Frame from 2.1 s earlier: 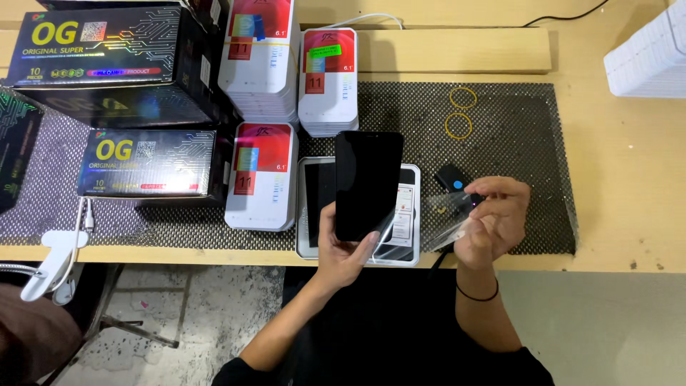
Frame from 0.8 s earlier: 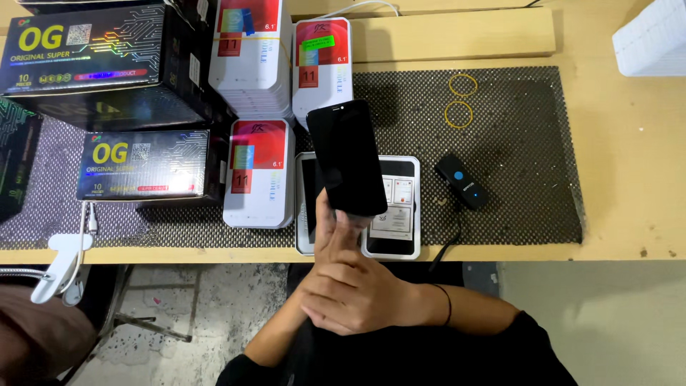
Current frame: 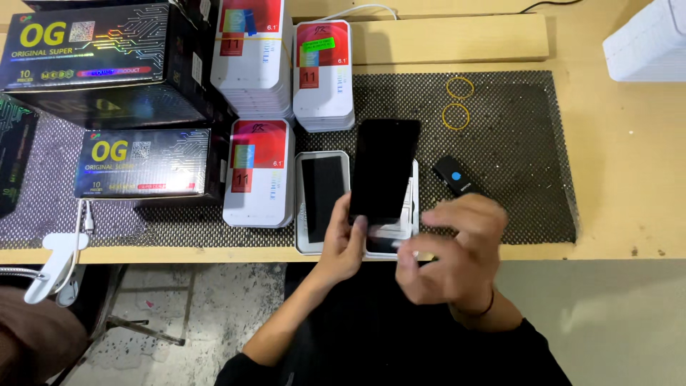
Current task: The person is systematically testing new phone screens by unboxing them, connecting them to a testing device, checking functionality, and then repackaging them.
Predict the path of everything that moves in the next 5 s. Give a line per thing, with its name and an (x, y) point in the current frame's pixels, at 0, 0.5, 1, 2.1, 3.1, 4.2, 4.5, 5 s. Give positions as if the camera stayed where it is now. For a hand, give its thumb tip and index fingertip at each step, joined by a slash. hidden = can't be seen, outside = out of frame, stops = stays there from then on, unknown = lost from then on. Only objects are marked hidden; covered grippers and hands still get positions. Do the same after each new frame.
black phone screen with blue back: (384, 172) (379, 169) (352, 168) (403, 197) (413, 225) (352, 167) (347, 168) (344, 162)
small black barcode scanner with blue button: (458, 179) (458, 179) (458, 179) (458, 179) (458, 179) (466, 172) (474, 185) (465, 222)
left hand: (356, 215)/(354, 187) (356, 214)/(357, 188) (341, 200)/(336, 188) (366, 221)/(377, 203) (378, 232)/(402, 222) (352, 201)/(335, 182) stops
right hand: (396, 257)/(402, 248) (460, 181)/(454, 171) (401, 228)/(387, 221) (456, 170)/(446, 152) (440, 216)/(456, 198) (455, 186)/(459, 171) (466, 184)/(463, 169) (455, 229)/(458, 215)

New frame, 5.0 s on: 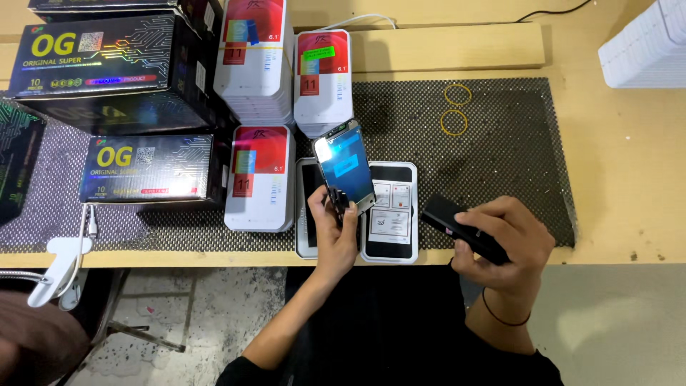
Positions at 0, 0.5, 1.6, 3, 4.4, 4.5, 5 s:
black phone screen with blue back: (345, 169) (345, 172) (402, 194) (388, 212) hidden hidden hidden
small black barcode scanner with blue button: (464, 228) (465, 232) (463, 175) stops
left hand: (349, 205)/(332, 187) (347, 205)/(330, 187) (383, 237)/(372, 201) (318, 242)/(299, 239) (395, 251)/(378, 205) (396, 251)/(378, 204) (413, 275)/(372, 203)
right hand: (455, 235)/(458, 221) (453, 238)/(457, 222) (420, 200)/(412, 175) (394, 212)/(411, 182) (411, 195)/(417, 171) (411, 195)/(418, 171) (402, 192)/(410, 178)

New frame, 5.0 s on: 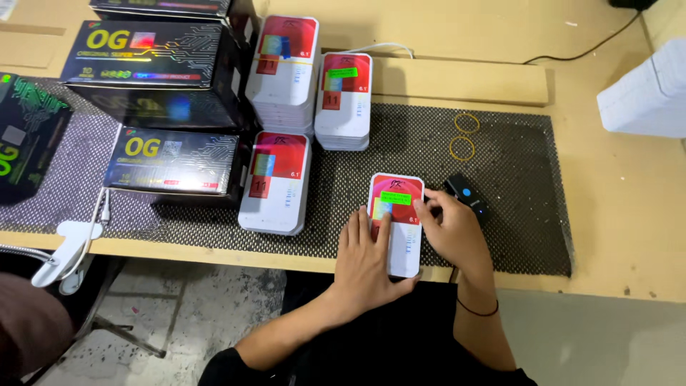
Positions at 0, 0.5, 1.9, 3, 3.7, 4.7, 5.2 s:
red and white screen box with green sticker: (394, 225) (317, 199) (273, 177) stops
red and white screen box with green sticker: (344, 95) (344, 95) (344, 97) (392, 221) stops
left hand: (417, 287)/(383, 214) (343, 267)/(307, 195) (353, 142)/(352, 109) (402, 268)/(421, 246) (431, 281)/(406, 212) (422, 267)/(403, 211) (415, 283)/(406, 229)
right hand: (413, 205)/(420, 194) (413, 215)/(406, 188) (416, 227)/(393, 210) (419, 201)/(424, 189) (419, 205)/(423, 185) (414, 224)/(421, 190) (421, 278)/(421, 271)

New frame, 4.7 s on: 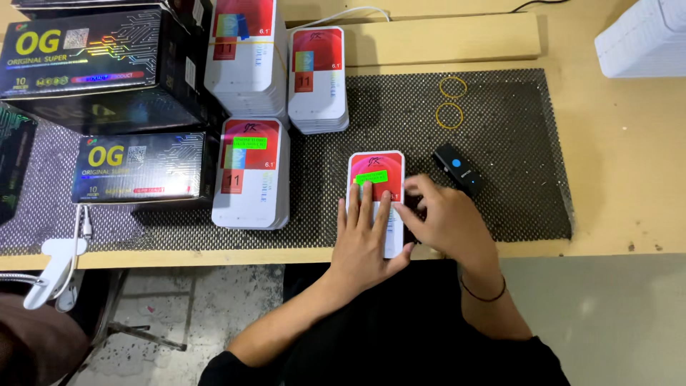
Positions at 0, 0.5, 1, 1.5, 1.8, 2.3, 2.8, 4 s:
left hand: (411, 248)/(386, 193) (405, 265)/(391, 211) (405, 261)/(395, 212) (401, 262)/(395, 215) (402, 255)/(398, 208) (335, 231)/(330, 194) (332, 232)/(302, 208) (401, 253)/(362, 179)
right hand: (398, 206)/(402, 169) (411, 259)/(410, 253) (407, 266)/(405, 257) (403, 266)/(404, 258) (402, 263)/(405, 259) (405, 251)/(408, 244) (399, 249)/(404, 240) (383, 169)/(394, 154)

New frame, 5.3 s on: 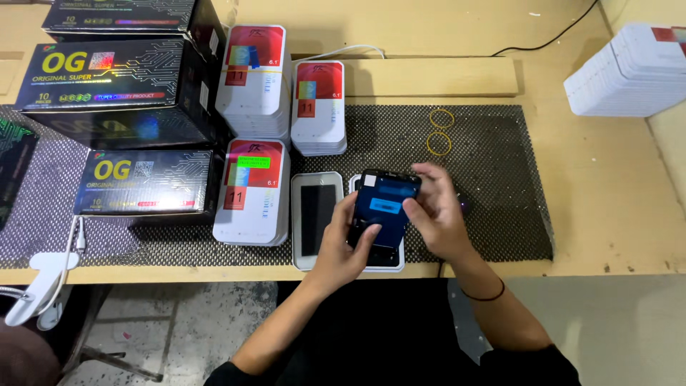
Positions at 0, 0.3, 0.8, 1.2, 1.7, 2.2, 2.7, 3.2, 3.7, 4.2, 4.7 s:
black phone screen with blue back: (382, 212) (379, 206) (389, 200) (385, 205) (398, 208) stops
left hand: (376, 229)/(363, 191) (381, 228)/(352, 187) (368, 226)/(367, 235) (364, 224)/(360, 240) (369, 228)/(369, 236) (366, 231)/(371, 240) (370, 231)/(377, 242) (372, 232)/(378, 236) (395, 249)/(376, 239) (374, 234)/(373, 239) (352, 235)/(376, 243)
right hand: (403, 200)/(419, 172) (388, 228)/(376, 217) (399, 219)/(385, 202) (394, 225)/(381, 216) (392, 224)/(392, 198) (386, 230)/(398, 204) (389, 230)/(399, 202) (380, 237)/(405, 204) (384, 231)/(407, 203) stops

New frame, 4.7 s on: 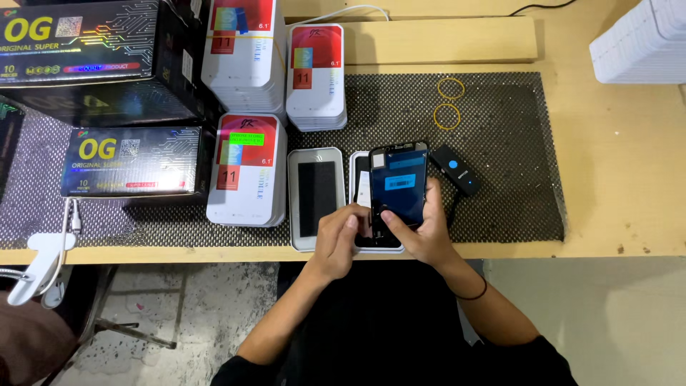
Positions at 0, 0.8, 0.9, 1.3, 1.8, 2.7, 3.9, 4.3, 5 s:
black phone screen with blue back: (398, 190) (385, 188) (390, 182) (407, 182) (390, 191) (381, 191) (376, 208) (377, 214) (359, 177)
left hand: (349, 217)/(375, 225) (364, 206)/(363, 210) (368, 209)/(340, 186) (401, 230)/(388, 200) (349, 227)/(355, 210) (380, 236)/(370, 212) (373, 244)/(354, 223) (373, 245)/(358, 230) (354, 225)/(346, 196)
right hand: (385, 213)/(406, 184) (394, 216)/(390, 187) (396, 214)/(397, 184) (414, 235)/(415, 193) (446, 175)/(463, 137) (416, 175)/(412, 173) (475, 225)/(477, 225) (465, 227)/(466, 224) (322, 300)/(323, 284)

